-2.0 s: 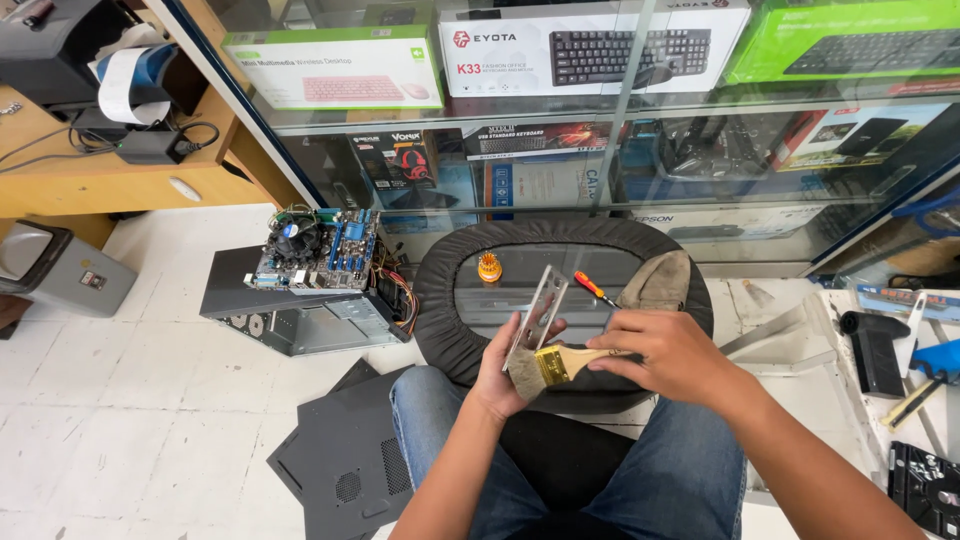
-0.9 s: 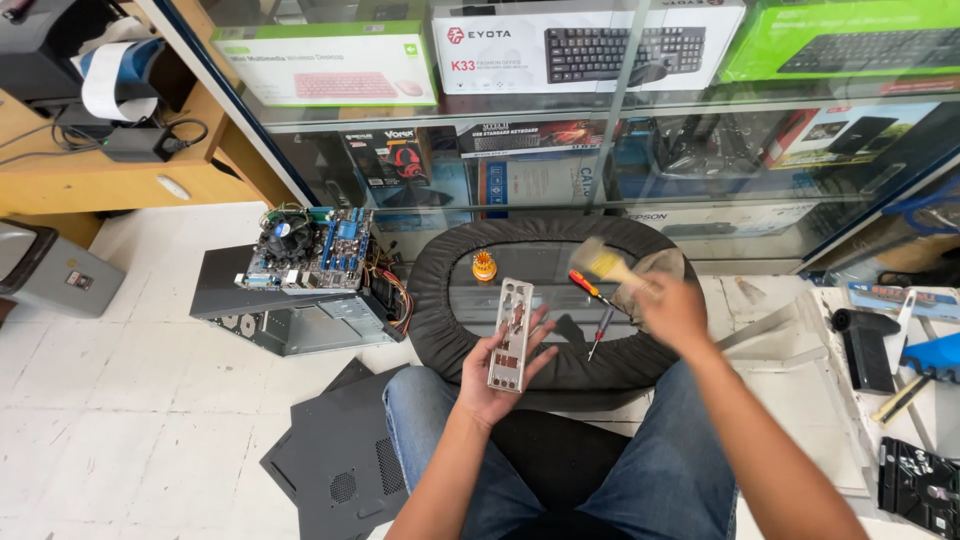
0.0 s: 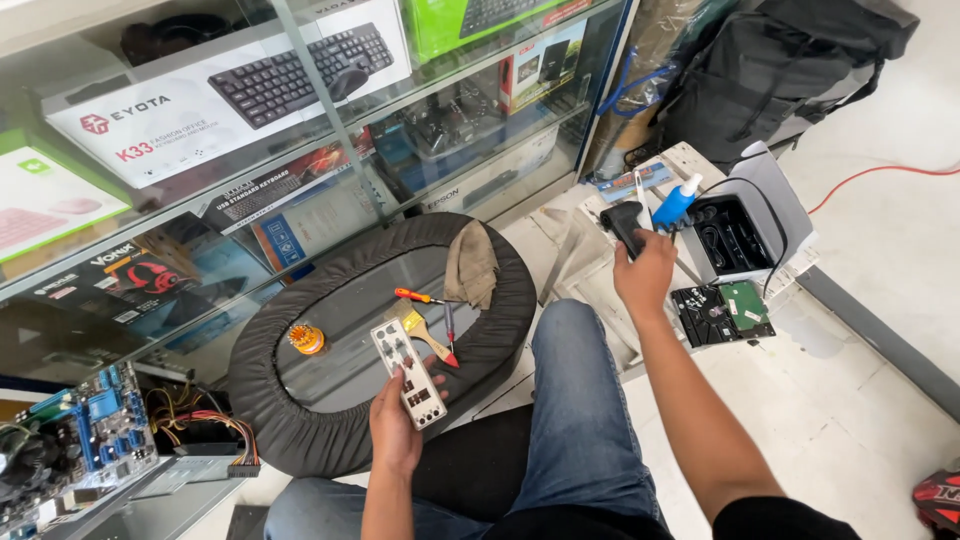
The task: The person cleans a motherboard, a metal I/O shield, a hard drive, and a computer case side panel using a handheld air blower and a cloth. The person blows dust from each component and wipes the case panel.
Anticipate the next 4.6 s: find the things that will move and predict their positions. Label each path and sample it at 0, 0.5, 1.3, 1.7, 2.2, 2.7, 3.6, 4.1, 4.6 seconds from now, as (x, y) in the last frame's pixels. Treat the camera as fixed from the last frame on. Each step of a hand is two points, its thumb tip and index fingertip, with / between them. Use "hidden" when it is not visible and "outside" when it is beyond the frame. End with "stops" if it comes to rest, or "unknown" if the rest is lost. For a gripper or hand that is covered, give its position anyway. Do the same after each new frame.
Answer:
metal I/O shield: (408, 372) (396, 388) (364, 408) (313, 407) (316, 382) (345, 397) (339, 410) (360, 409) (340, 431)
black handheld air blower: (626, 226) (625, 223) (454, 306) (399, 444) (383, 456) (342, 396) (360, 404) (371, 418) (363, 437)
left hand: (398, 369)/(416, 356) (377, 386)/(405, 370) (336, 413)/(371, 383) (273, 420)/(322, 380) (284, 393)/(327, 359) (349, 394)/(347, 375) (327, 409)/(356, 386) (359, 403)/(362, 396) (333, 420)/(342, 454)
right hand: (618, 244)/(634, 232) (616, 240)/(643, 218) (482, 300)/(457, 292) (435, 416)/(410, 411) (421, 435)/(410, 432) (384, 375)/(368, 367) (393, 413)/(389, 394) (406, 424)/(395, 403) (400, 426)/(390, 412)

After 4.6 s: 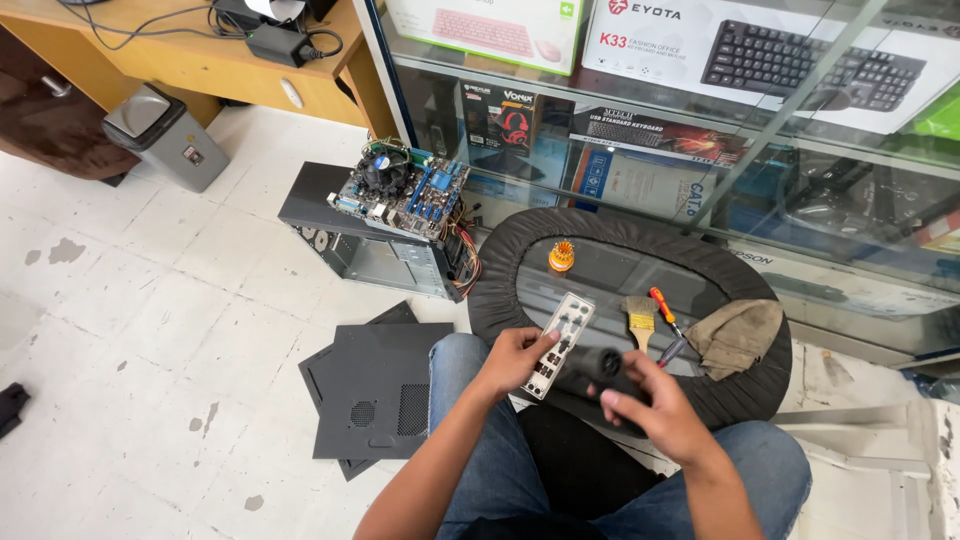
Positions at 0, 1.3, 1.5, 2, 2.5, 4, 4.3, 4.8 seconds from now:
metal I/O shield: (557, 345) (563, 362) (561, 368) (534, 342) (518, 327) (447, 180) stops
black handheld air blower: (602, 374) (598, 374) (600, 362) (587, 366) (572, 379) (583, 385) (618, 388) (743, 366)
left hand: (559, 333)/(543, 360) (567, 355)/(554, 374) (567, 363)/(571, 368) (538, 330)/(543, 340) (527, 317)/(525, 310) (456, 206)/(440, 189) (452, 209)/(438, 194) (458, 212)/(439, 198)
right hand: (606, 391)/(605, 373) (596, 395)/(598, 369) (594, 384)/(598, 367) (575, 389)/(584, 357) (557, 399)/(562, 371) (574, 400)/(578, 385) (604, 396)/(621, 375) (722, 364)/(742, 370)

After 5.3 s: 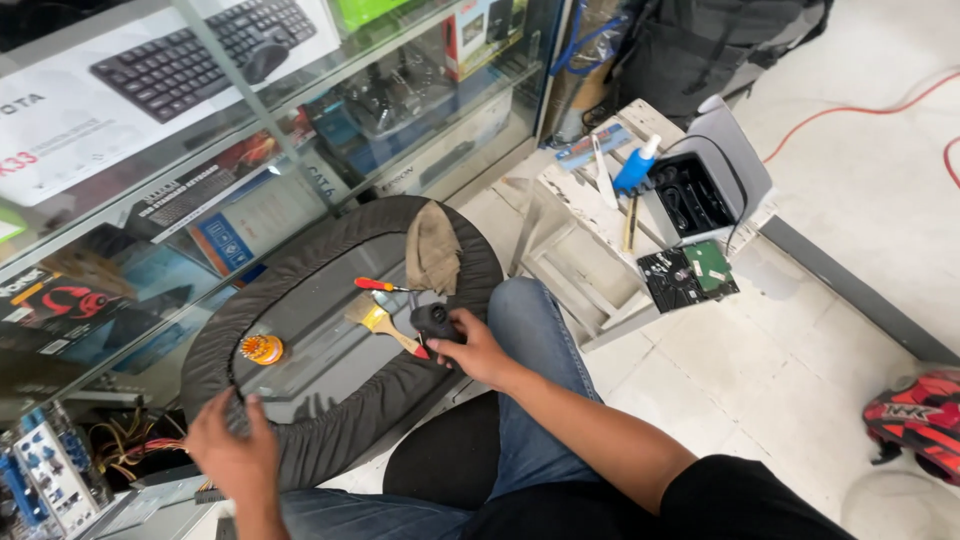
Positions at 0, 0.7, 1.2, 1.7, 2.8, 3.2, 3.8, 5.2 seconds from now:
black handheld air blower: (437, 327) (752, 322) (782, 328) (766, 319) (717, 301) (750, 314) (787, 336) (799, 336)
left hand: (249, 395)/(228, 389) (637, 290)/(624, 288) (671, 296)/(646, 292) (653, 296)/(635, 288) (653, 302)/(636, 290) (607, 282)/(595, 276) (581, 207)/(571, 198) (661, 270)/(663, 266)
right hand: (433, 338)/(440, 322) (737, 313)/(751, 315) (765, 323)/(771, 327) (750, 315)/(754, 320) (703, 306)/(711, 309) (735, 310)/(741, 312) (774, 328)/(778, 332) (785, 326)/(790, 331)

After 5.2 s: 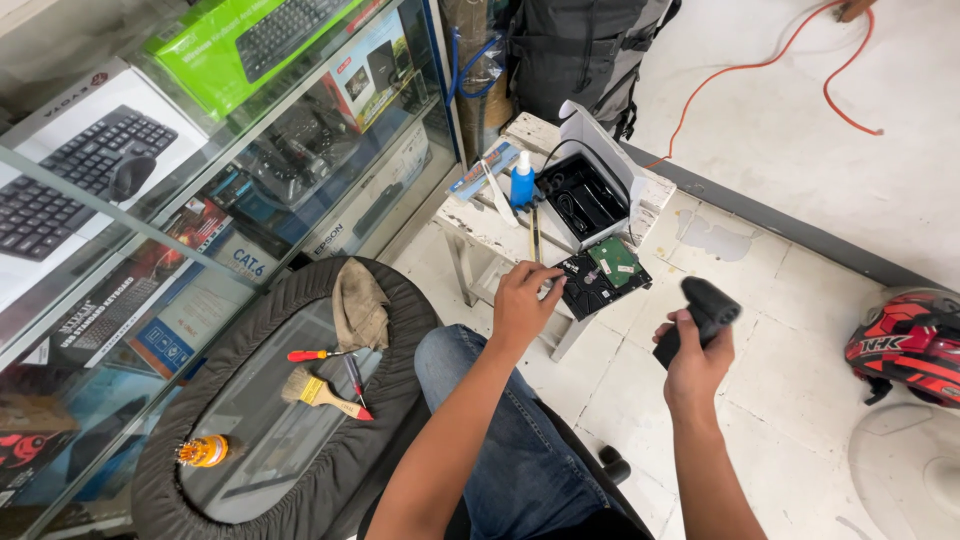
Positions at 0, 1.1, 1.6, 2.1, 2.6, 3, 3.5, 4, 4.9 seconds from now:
black handheld air blower: (698, 318) outside outside outside outside outside outside outside (351, 532)
left hand: (561, 281)/(561, 276) outside outside outside outside outside outside outside outside
right hand: (682, 311)/(690, 314) outside outside outside outside outside outside outside (359, 533)/(345, 526)

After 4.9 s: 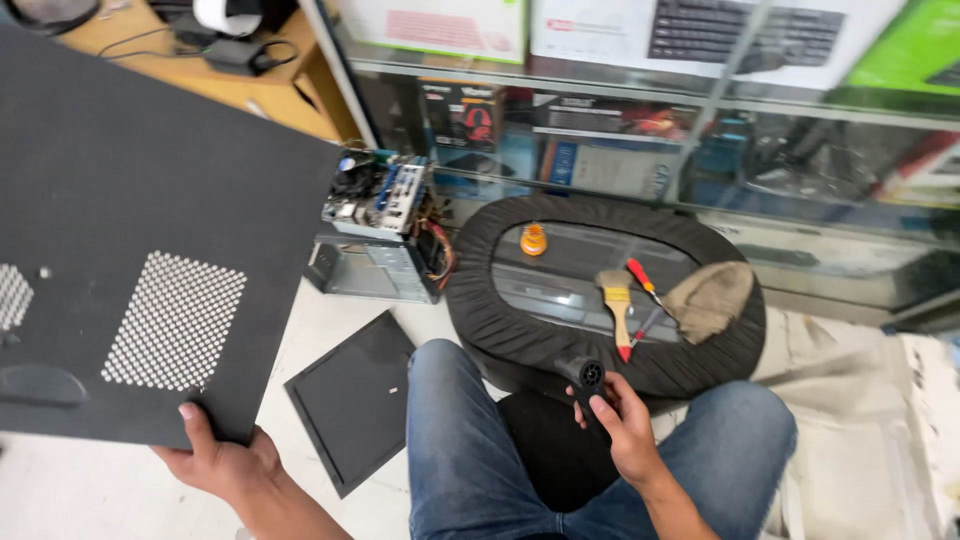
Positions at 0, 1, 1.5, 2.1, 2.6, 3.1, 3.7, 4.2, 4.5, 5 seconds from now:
black handheld air blower: (586, 387) (828, 488) (698, 431) (632, 414) (652, 384) (689, 344) (698, 306) (804, 396) (894, 419) (807, 379)
black vented case side panel: (142, 247) (684, 313) (672, 322) (650, 311) (648, 315) (647, 316) (652, 313) (676, 278) (758, 206) (795, 260)
left hand: (188, 401)/(152, 401) (568, 354)/(568, 340) (567, 351)/(568, 342) (554, 342)/(557, 344) (557, 344)/(546, 345) (559, 344)/(549, 346) (564, 351)/(553, 342) (615, 336)/(608, 300) (618, 333)/(644, 295) (644, 349)/(683, 333)
right hand: (595, 395)/(583, 379) (815, 491)/(835, 477) (679, 441)/(692, 425) (615, 427)/(627, 406) (639, 392)/(658, 381) (669, 342)/(685, 341) (676, 301)/(694, 301) (783, 389)/(800, 387) (900, 408)/(880, 393) (790, 348)/(801, 352)

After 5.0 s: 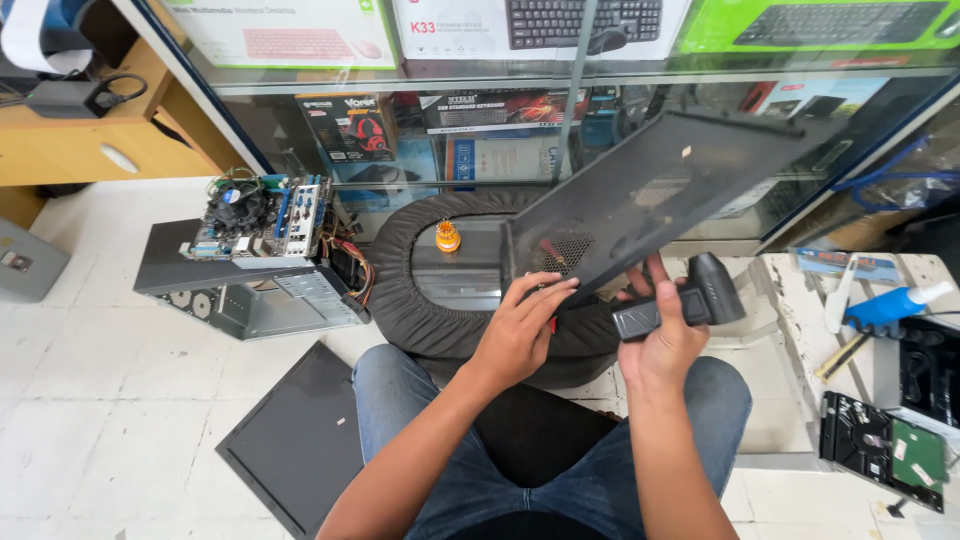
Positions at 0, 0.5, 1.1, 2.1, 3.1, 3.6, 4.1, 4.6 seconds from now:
wooden paintbrush with red tip: (545, 302) (545, 302) (545, 302) (555, 310) hidden hidden (396, 248) (411, 234)
black handheld air blower: (682, 303) (665, 307) (649, 285) (664, 257) (661, 259) (662, 272) (668, 272) (669, 267)
black vented case side panel: (645, 202) (641, 232) (630, 236) (635, 221) (629, 227) (628, 237) (623, 236) (621, 230)
red and yellow screwdriver: hidden hidden hidden hidden hidden hidden (405, 249) (434, 252)
thin dark precision screwdriver: (567, 285) (567, 285) (567, 285) hidden (501, 318) (495, 331) hidden hidden
left hand: (549, 311)/(576, 287) (553, 302)/(577, 290) (536, 269)/(565, 256) (555, 284)/(544, 278) (500, 261)/(479, 255) (518, 282)/(497, 280) (417, 261)/(391, 258) (432, 240)/(401, 237)
right hand: (664, 280)/(674, 282) (654, 273)/(668, 289) (632, 277)/(652, 272) (644, 249)/(666, 242) (641, 255)/(663, 246) (639, 272)/(662, 261) stops

